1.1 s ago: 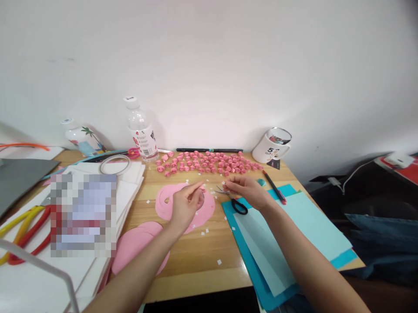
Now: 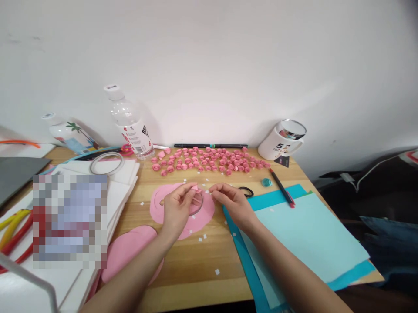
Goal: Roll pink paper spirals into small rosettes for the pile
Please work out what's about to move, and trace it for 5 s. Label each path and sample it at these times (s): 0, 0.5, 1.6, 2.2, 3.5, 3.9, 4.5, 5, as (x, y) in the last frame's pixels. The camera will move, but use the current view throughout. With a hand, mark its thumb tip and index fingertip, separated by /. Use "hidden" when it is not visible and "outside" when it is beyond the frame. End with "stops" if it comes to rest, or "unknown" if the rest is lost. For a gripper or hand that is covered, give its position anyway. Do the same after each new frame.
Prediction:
small pink paper rosette: (195, 188) (203, 195) (205, 195) (201, 190) (207, 198) (206, 196) stops
left hand: (198, 189)/(199, 185) (204, 194)/(206, 190) (209, 196)/(208, 192) (203, 192)/(204, 187) (206, 200)/(211, 194) (208, 197)/(210, 193) stops

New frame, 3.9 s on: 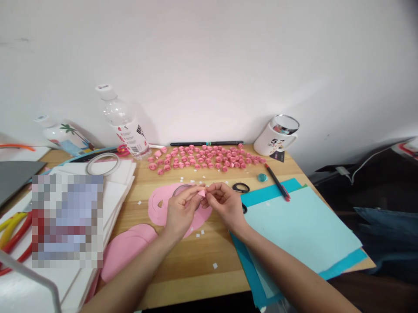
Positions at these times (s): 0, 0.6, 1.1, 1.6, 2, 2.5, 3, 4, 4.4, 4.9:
small pink paper rosette: (202, 193) (202, 193) (200, 192) (200, 194) (200, 193) (200, 194) (196, 190) (195, 187) (199, 188) (201, 190)
left hand: (203, 194)/(206, 190) (204, 194)/(206, 190) (201, 193)/(204, 188) (200, 193)/(202, 189) (199, 194)/(204, 191) (200, 193)/(205, 193) (198, 190)/(199, 186) (196, 189)/(198, 185) (200, 190)/(202, 187) (203, 193)/(205, 190)

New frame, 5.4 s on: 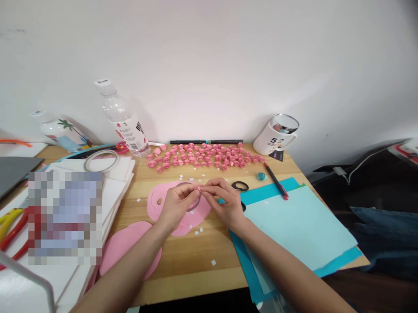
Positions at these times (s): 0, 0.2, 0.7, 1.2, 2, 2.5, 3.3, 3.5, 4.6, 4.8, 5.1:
small pink paper rosette: (199, 189) (199, 189) (197, 188) (196, 188) (195, 188) (199, 189) (198, 187) (199, 186) (147, 169) stops
left hand: (203, 191)/(203, 190) (202, 190)/(203, 188) (202, 190)/(200, 184) (201, 191)/(200, 187) (197, 188)/(199, 184) (203, 191)/(200, 183) (196, 183)/(200, 185) (195, 184)/(200, 185) (179, 202)/(190, 187) stops
right hand: (206, 193)/(199, 190) (204, 194)/(200, 190) (202, 195)/(199, 190) (202, 195)/(199, 190) (203, 195)/(199, 191) (203, 197)/(198, 186) (205, 195)/(199, 194) (204, 194)/(198, 194) (139, 173)/(141, 174) (140, 174)/(142, 175) (143, 175)/(145, 176)

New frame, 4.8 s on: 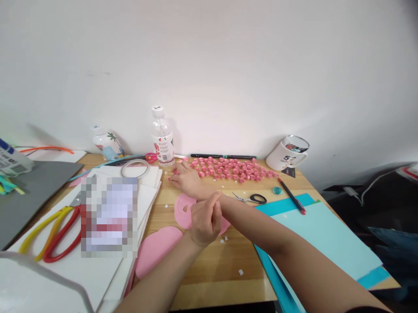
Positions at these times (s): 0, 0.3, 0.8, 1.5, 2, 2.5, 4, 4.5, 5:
thin tape roll: (212, 206) (212, 206) (212, 206) (203, 200) (179, 202) stops
pink paper spiral: (223, 223) (223, 223) (223, 223) (223, 223) (223, 223) (219, 211) (223, 207) stops
black card: (289, 172) (289, 172) (289, 172) (289, 172) (289, 172) (289, 172) (289, 172) (290, 171) (311, 177)
left hand: (216, 205)/(223, 192) (215, 202)/(223, 190) (199, 185)/(199, 175) (219, 206)/(220, 208) (197, 194)/(198, 193) (214, 207)/(212, 201) (215, 198)/(213, 203) (218, 196)/(215, 204) (218, 198)/(215, 206)
right hand: (170, 180)/(170, 181) (173, 181)/(173, 182) (222, 185)/(219, 187) (231, 205)/(222, 197) (222, 213)/(223, 205) (223, 213)/(222, 202) (297, 174)/(304, 170) (288, 171)/(293, 167) (320, 177)/(328, 179)

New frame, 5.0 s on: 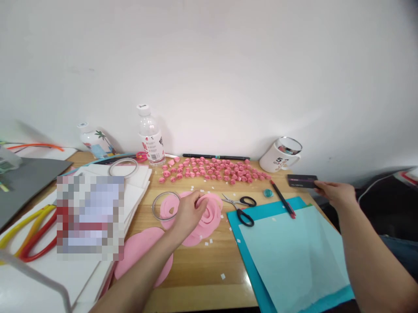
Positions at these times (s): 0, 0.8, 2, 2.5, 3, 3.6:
black card: (302, 181) (268, 188) (282, 205) (273, 204) stops
right hand: (313, 182)/(321, 184) (281, 197)/(282, 193) (253, 205)/(255, 199) (243, 203)/(243, 199) stops

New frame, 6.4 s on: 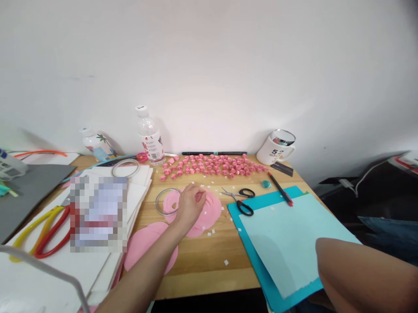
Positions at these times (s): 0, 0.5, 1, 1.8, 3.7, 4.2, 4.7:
pink paper spiral: (206, 209) (208, 205) (209, 203) (208, 201) (215, 205) stops
left hand: (202, 194)/(206, 197) (208, 188)/(207, 194) stops

